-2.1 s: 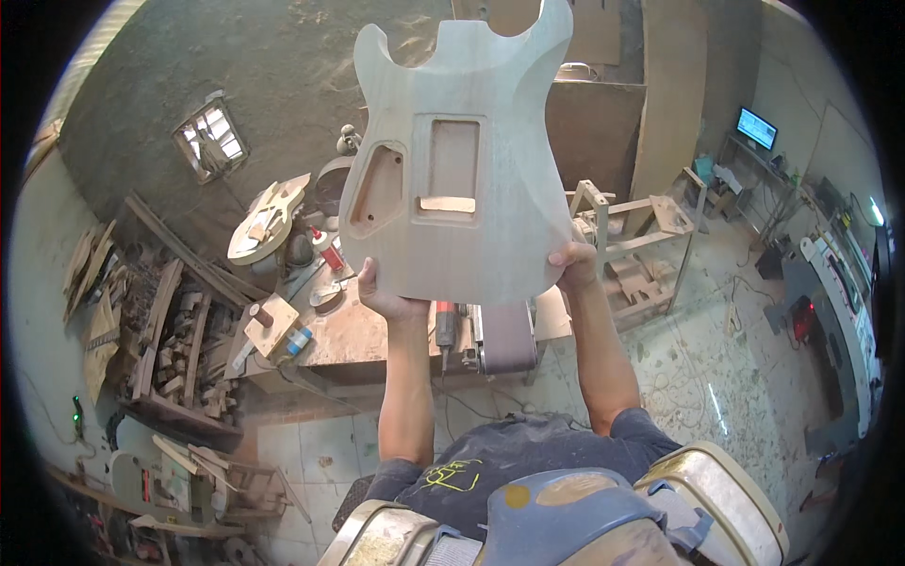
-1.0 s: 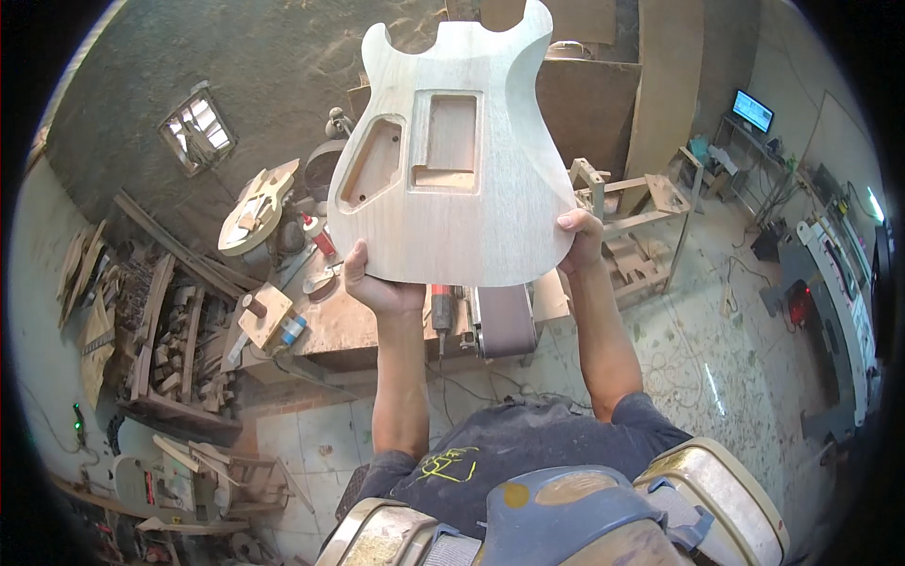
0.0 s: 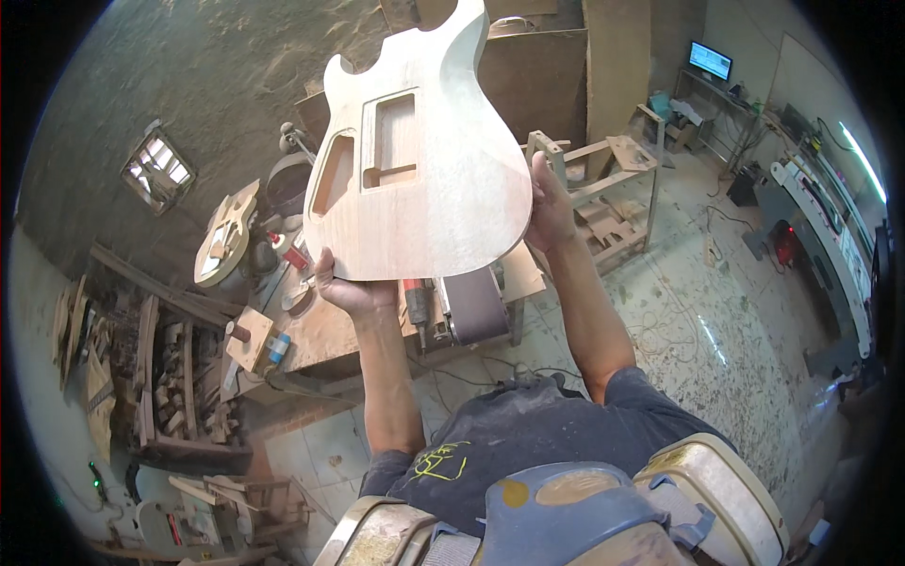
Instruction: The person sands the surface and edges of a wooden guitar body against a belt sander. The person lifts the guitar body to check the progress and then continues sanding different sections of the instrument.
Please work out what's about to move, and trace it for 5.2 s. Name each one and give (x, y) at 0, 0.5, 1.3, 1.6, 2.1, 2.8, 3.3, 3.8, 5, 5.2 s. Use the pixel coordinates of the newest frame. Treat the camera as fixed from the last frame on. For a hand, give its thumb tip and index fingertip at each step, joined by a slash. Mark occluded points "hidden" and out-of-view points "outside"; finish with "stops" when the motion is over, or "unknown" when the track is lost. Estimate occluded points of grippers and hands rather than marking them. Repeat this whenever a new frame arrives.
pale wooden guitar body: (406, 150) (409, 156) (422, 153) (426, 151) (430, 152) (454, 151) (455, 136) (440, 141) (431, 132) (406, 165)
left hand: (323, 252)/(338, 213) (354, 254)/(371, 216) (357, 254)/(370, 213) (356, 253)/(368, 211) (355, 253)/(366, 211) (383, 255)/(378, 210) (364, 232)/(369, 195) (345, 212)/(359, 187) (403, 151)/(448, 129) (394, 173)/(433, 145)
right hand: (550, 159)/(504, 173) (558, 158)/(473, 148) (566, 160)/(498, 144) (567, 165)/(507, 146) (574, 170)/(511, 147) (585, 169)/(522, 145) (593, 160)/(543, 139) (586, 147)/(524, 127) (421, 204)/(429, 119) (415, 248)/(403, 165)

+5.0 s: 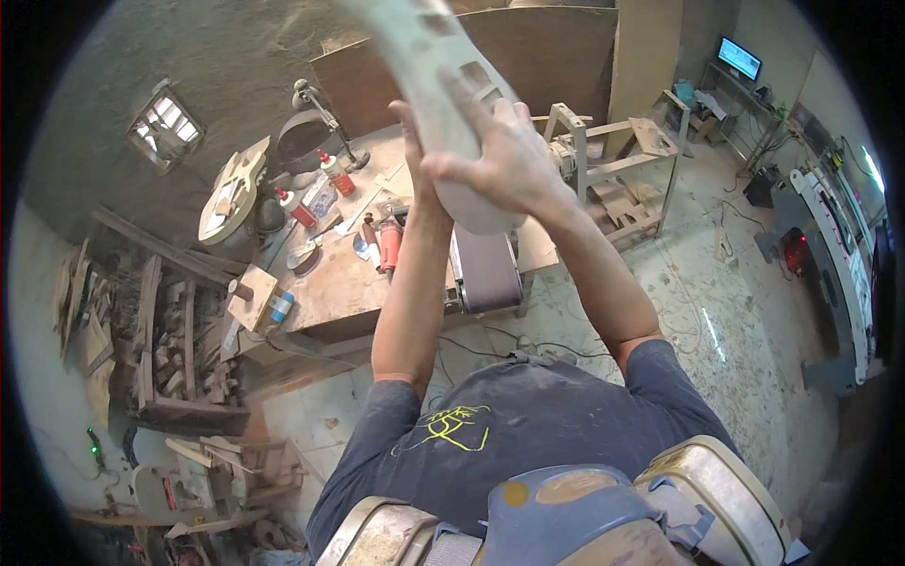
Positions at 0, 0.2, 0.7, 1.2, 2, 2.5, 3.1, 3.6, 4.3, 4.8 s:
pale wooden guitar body: (455, 92) (426, 123) (435, 144) (468, 218) (467, 245) (430, 253) (410, 255) (413, 259) (435, 249) (468, 238)
left hand: (424, 109)/(471, 92) (412, 131)/(454, 106) (399, 165)/(436, 143) (351, 247)/(383, 224) (370, 286)/(392, 276) (354, 316)/(366, 307) (343, 303)/(340, 290) (357, 310)/(354, 302) (368, 290)/(372, 293) (386, 251)/(390, 257)
right hand: (440, 164)/(455, 78) (428, 210)/(423, 123) (557, 108)/(547, 105) (553, 161)/(534, 165) (511, 173)/(509, 176) (464, 174)/(461, 173) (448, 177)/(449, 177) (435, 184)/(435, 182) (463, 178)/(465, 176) (511, 175)/(512, 168)

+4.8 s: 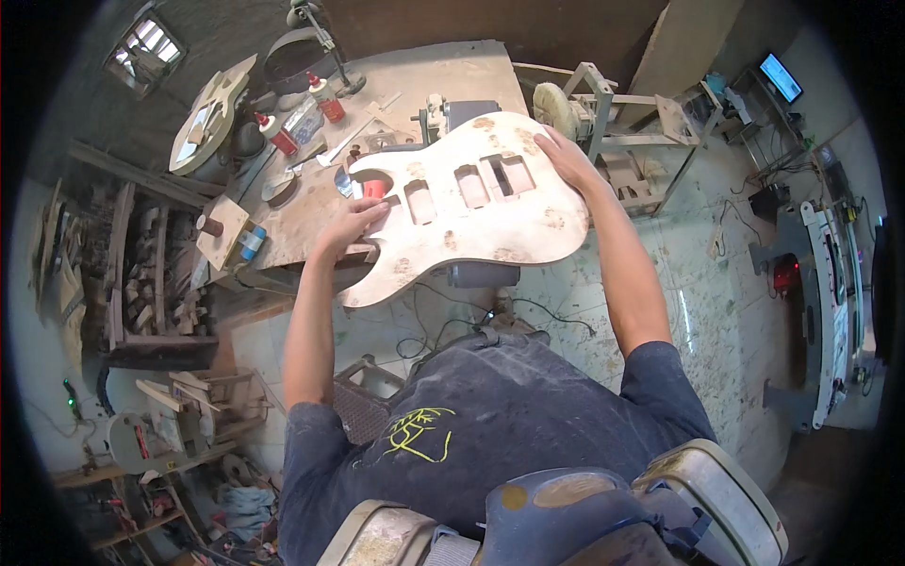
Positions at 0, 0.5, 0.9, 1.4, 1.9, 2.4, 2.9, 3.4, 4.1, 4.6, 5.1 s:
pale wooden guitar body: (478, 197) (511, 185) (554, 168) (561, 164) (520, 168) (553, 161) (500, 174) (495, 179) (553, 166) (519, 164) (447, 195)
left hand: (383, 200)/(387, 206) (453, 147)/(443, 121) (499, 132)/(484, 104) (505, 134)/(489, 105) (457, 142)/(442, 115) (497, 133)/(480, 105) (439, 147)/(424, 118) (450, 155)/(429, 126) (517, 136)/(494, 107) (473, 140)/(446, 112) (409, 163)/(388, 170)
right hand: (538, 137)/(537, 127) (584, 141)/(584, 136) (626, 142)/(614, 142) (631, 142)/(623, 144) (597, 142)/(589, 143) (628, 143)/(619, 146) (585, 151)/(578, 151) (583, 161)/(576, 160) (632, 153)/(625, 155) (600, 147)/(594, 149) (526, 143)/(525, 147)

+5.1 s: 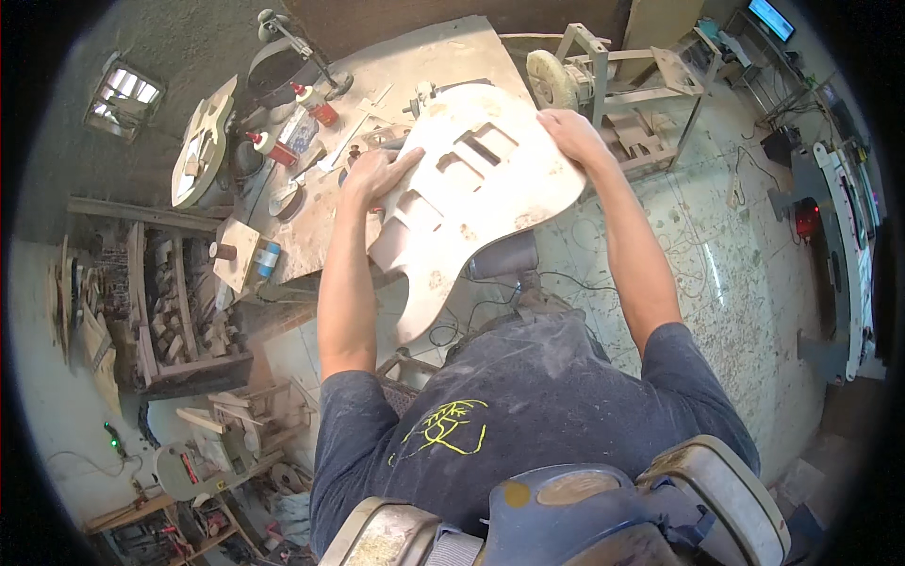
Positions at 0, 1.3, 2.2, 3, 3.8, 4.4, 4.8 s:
pale wooden guitar body: (467, 181) (419, 200) (442, 197) (488, 183) (568, 147) (579, 134) (560, 146)
left hand: (422, 153)/(400, 163) (358, 185)/(356, 172) (384, 168)/(384, 159) (417, 153)/(415, 150) (492, 106)/(487, 93) (505, 87)/(502, 81) (483, 107)/(478, 98)
right hand: (540, 116)/(540, 120) (471, 115)/(473, 117) (507, 122)/(511, 124) (572, 136)/(571, 138) (653, 134)/(646, 140) (660, 112)/(654, 118) (645, 125)/(640, 128)

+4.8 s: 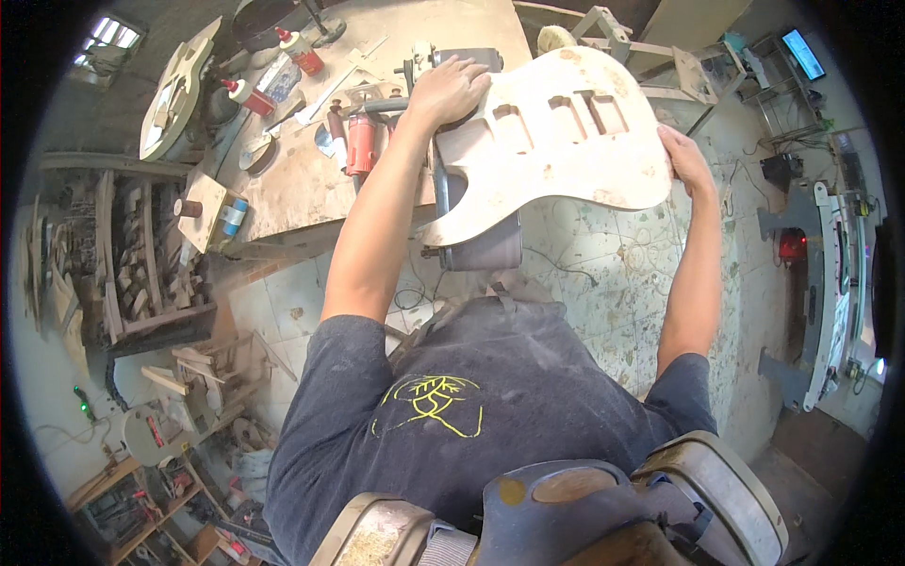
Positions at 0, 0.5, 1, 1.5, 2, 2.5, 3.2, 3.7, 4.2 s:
pale wooden guitar body: (561, 132) (466, 157) (400, 168) (397, 171) (459, 172) (316, 173) (308, 248) (325, 239) (320, 277)
left hand: (483, 77)/(479, 65) (389, 128)/(372, 131) (322, 157)/(321, 161) (323, 158)/(319, 159) (396, 139)/(393, 139) (321, 210)/(401, 240) (294, 293)/(354, 280) (286, 261)/(316, 243) (275, 286)/(301, 251)
right hand: (658, 128)/(650, 128) (565, 109)/(563, 109) (474, 87)/(473, 87) (481, 97)/(482, 100) (567, 129)/(566, 130) (579, 40)/outside (363, 94)/(400, 99) (451, 137)/(446, 160) (480, 239)/(460, 223)

